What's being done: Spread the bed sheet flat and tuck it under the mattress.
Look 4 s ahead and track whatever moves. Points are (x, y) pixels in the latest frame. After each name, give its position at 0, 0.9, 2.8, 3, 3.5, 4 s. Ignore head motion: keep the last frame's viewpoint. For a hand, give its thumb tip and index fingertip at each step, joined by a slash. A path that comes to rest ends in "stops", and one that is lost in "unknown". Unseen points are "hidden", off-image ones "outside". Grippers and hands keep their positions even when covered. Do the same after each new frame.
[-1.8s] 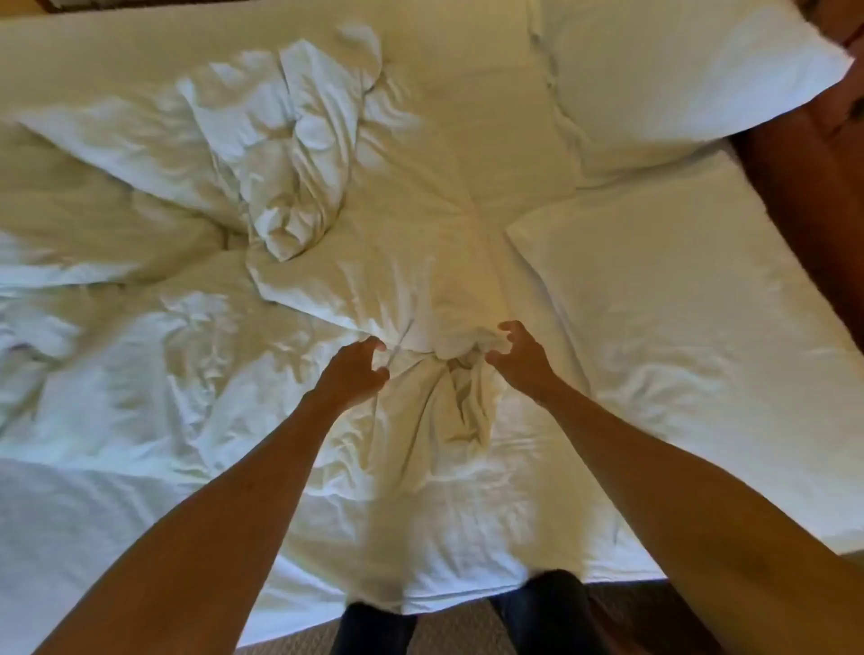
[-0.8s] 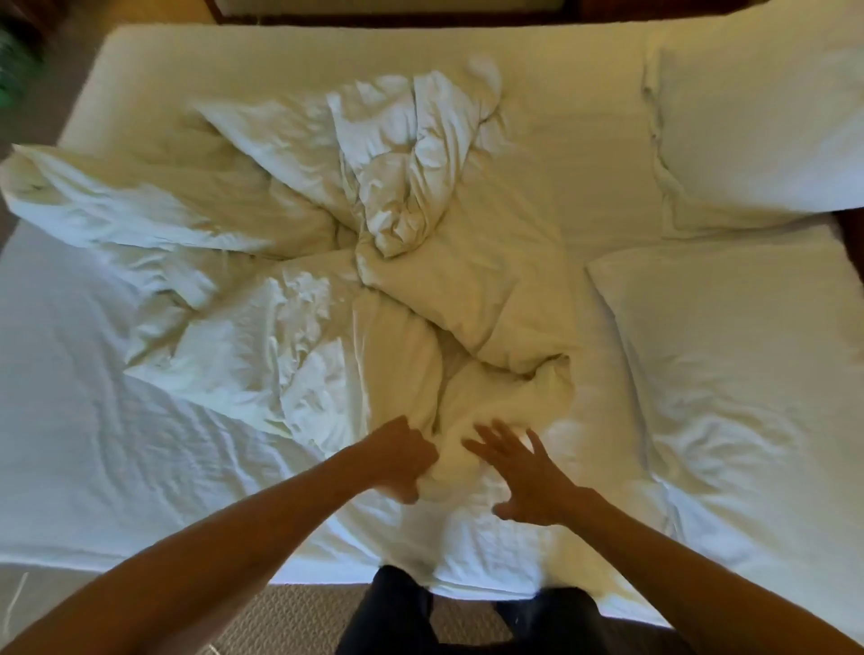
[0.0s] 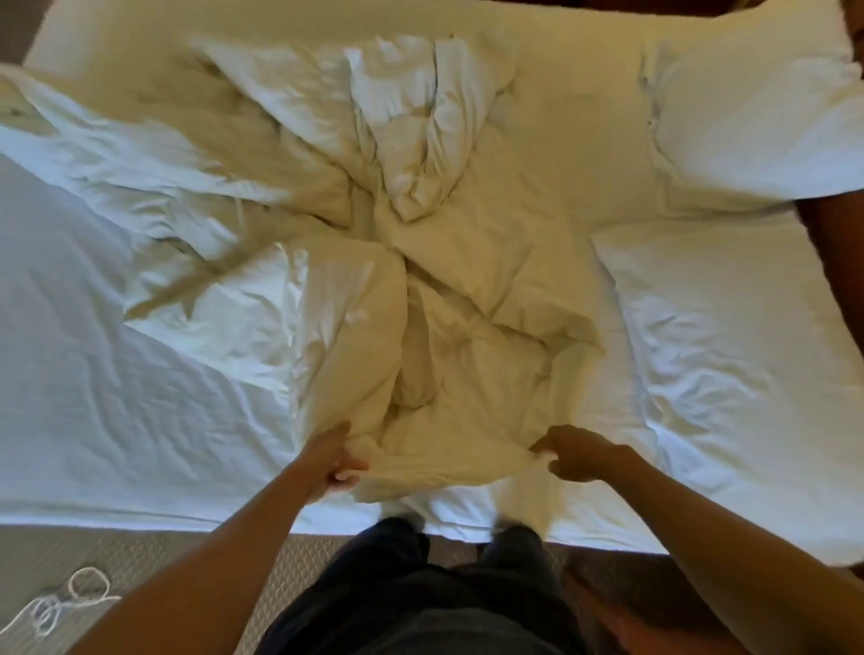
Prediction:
white duvet: (358, 257) (360, 254) (392, 441) (439, 607) outside (731, 485)
left hand: (350, 426)/(349, 450) (274, 279)/(253, 279) (558, 548)/(548, 547) outside outside outside
right hand: (548, 464)/(533, 446) (497, 329)/(502, 324) outside/(641, 649) outside outside outside

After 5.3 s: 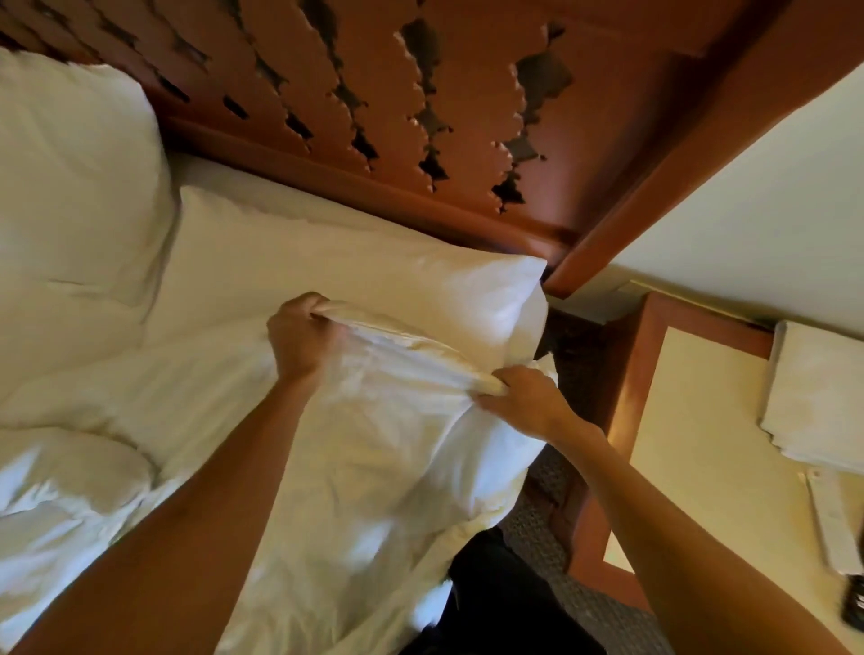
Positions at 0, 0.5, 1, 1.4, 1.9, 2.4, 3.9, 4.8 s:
white duvet: (283, 520) (309, 444) (343, 408) (329, 474) (213, 564) outside outside outside
left hand: (332, 324)/(336, 323) (359, 245)/(364, 197) (326, 189)/(318, 187) (385, 313)/(381, 295) outside/(388, 607) outside outside outside
right hand: (471, 393)/(486, 397) (469, 275)/(497, 259) (540, 252)/(560, 256) (512, 416)/(524, 447) (551, 454)/(551, 456) outside outside outside

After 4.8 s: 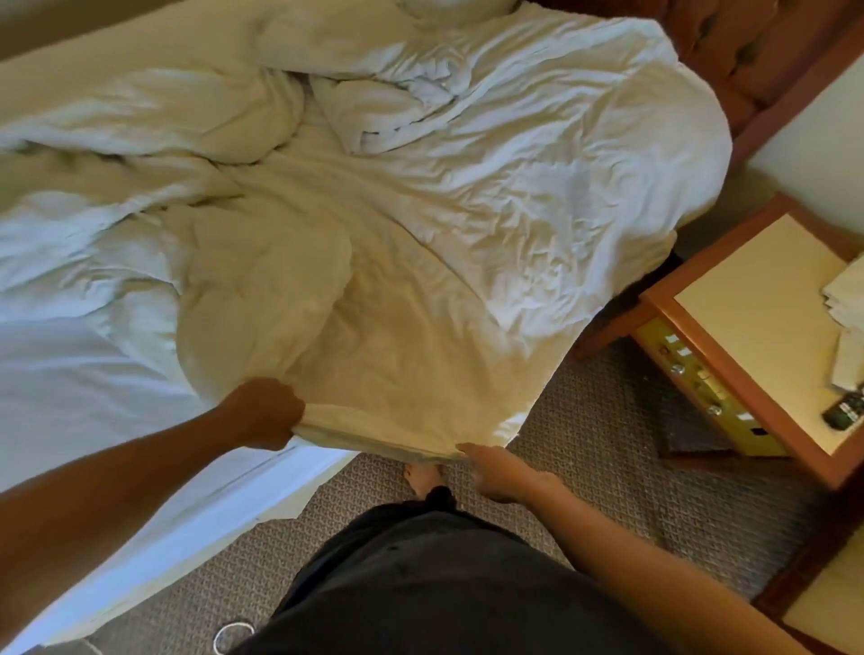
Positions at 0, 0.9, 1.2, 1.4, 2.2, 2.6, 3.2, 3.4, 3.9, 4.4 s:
white duvet: (358, 223) (280, 287) (199, 292) (158, 297) (55, 436) (7, 433) outside outside outside outside
left hand: (286, 426)/(283, 418) (149, 455)/(163, 446) (51, 654)/(58, 637) outside/(77, 626) outside outside outside outside outside outside
right hand: (472, 470)/(457, 447) (356, 554)/(351, 551) (281, 609)/(282, 552) (136, 634)/(158, 582) outside outside outside outside outside outside

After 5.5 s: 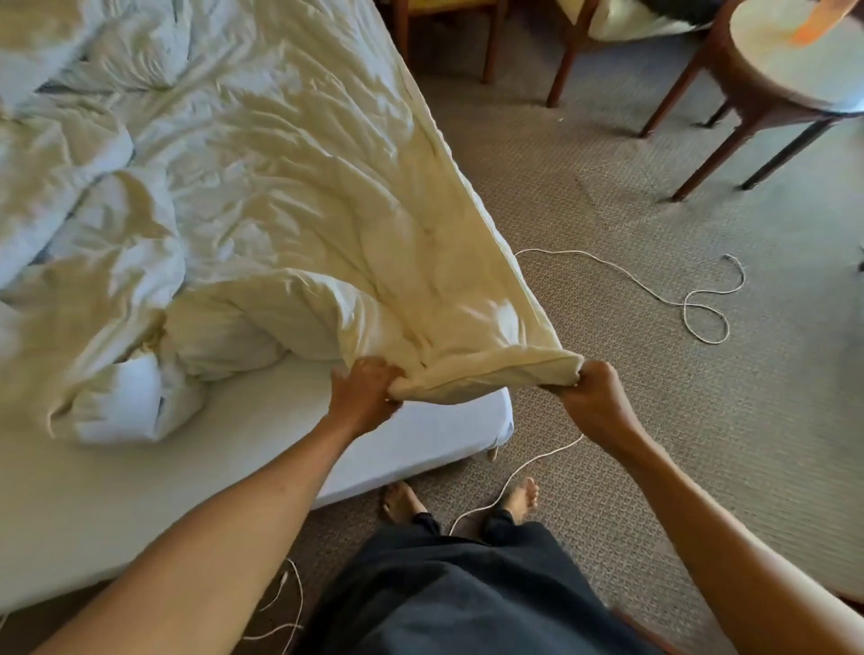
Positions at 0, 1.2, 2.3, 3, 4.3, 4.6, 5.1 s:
white duvet: (216, 209) (255, 286) (237, 271) (139, 279) (235, 245) stops
left hand: (398, 402)/(406, 370) (377, 468)/(387, 440) (374, 493)/(403, 441) (159, 491)/(182, 473) (190, 588)/(194, 581) (231, 523)/(236, 523) (358, 441)/(363, 446)
right hand: (533, 384)/(534, 379) (551, 484)/(534, 472) (417, 495)/(408, 429) (427, 485)/(421, 442) (319, 537)/(315, 503) (351, 500)/(348, 475) (490, 448)/(479, 424)

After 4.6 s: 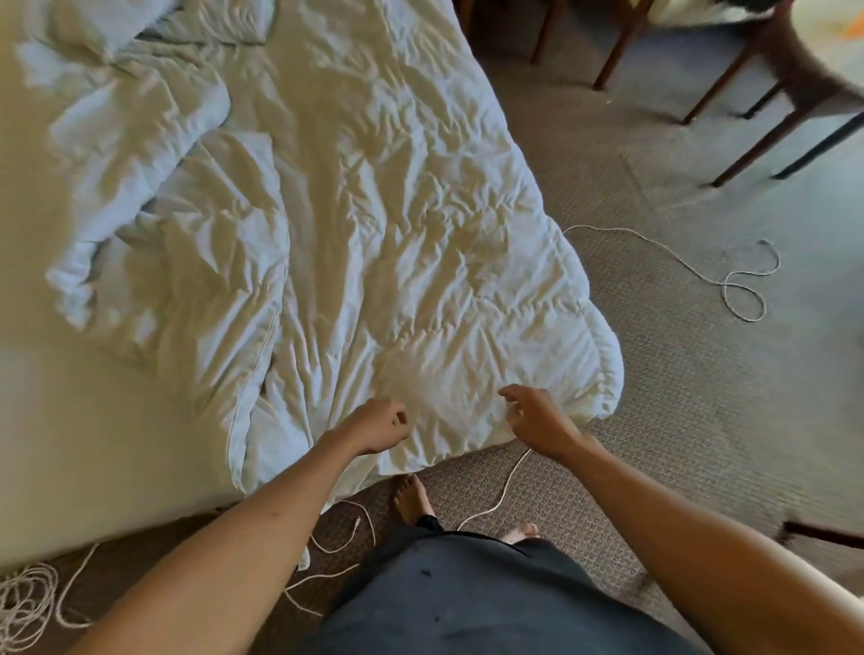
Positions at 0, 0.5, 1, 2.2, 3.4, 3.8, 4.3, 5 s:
white duvet: (317, 216) (317, 216) (317, 216) (317, 216) (317, 216) (317, 216) (317, 216) outside
left hand: (403, 427)/(400, 430) (522, 357)/(522, 364) (682, 278)/(681, 281) outside outside outside outside outside
right hand: (513, 410)/(500, 392) (638, 368)/(621, 350) (792, 275)/(776, 273) outside outside outside outside outside

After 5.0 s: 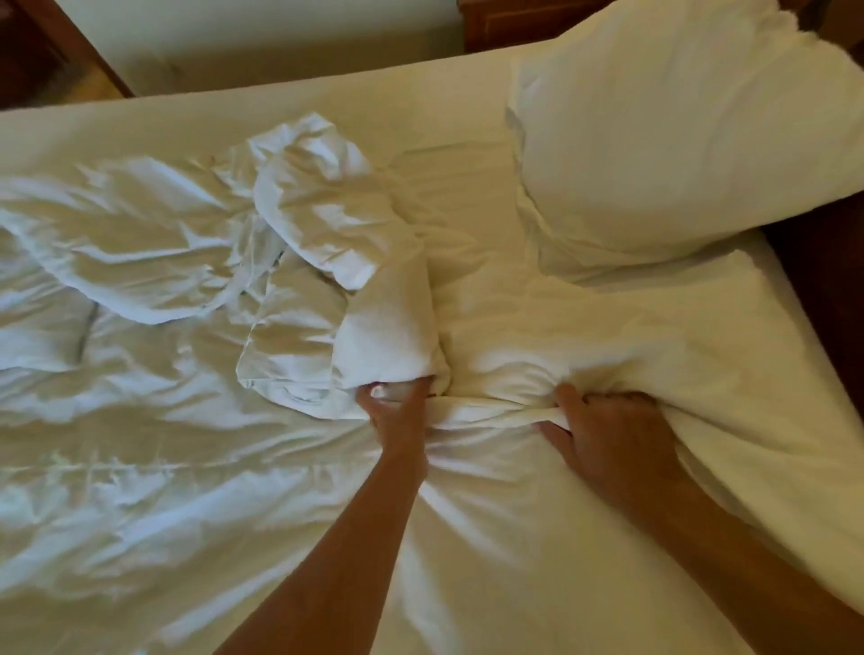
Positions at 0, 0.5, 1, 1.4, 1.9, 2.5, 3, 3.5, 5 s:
white duvet: (270, 446) (377, 301) (484, 251) (477, 280) (491, 298) (469, 385) (523, 527) (539, 607) (547, 549)
left hand: (431, 370)/(382, 374) (713, 178)/(756, 99) (731, 210)/(765, 165) (708, 283)/(727, 245) (776, 347)/(753, 316) outside outside outside outside
right hand: (543, 426)/(572, 414) (804, 301)/(825, 305) outside (850, 405)/(846, 432) (848, 438)/(849, 464) outside outside outside outside

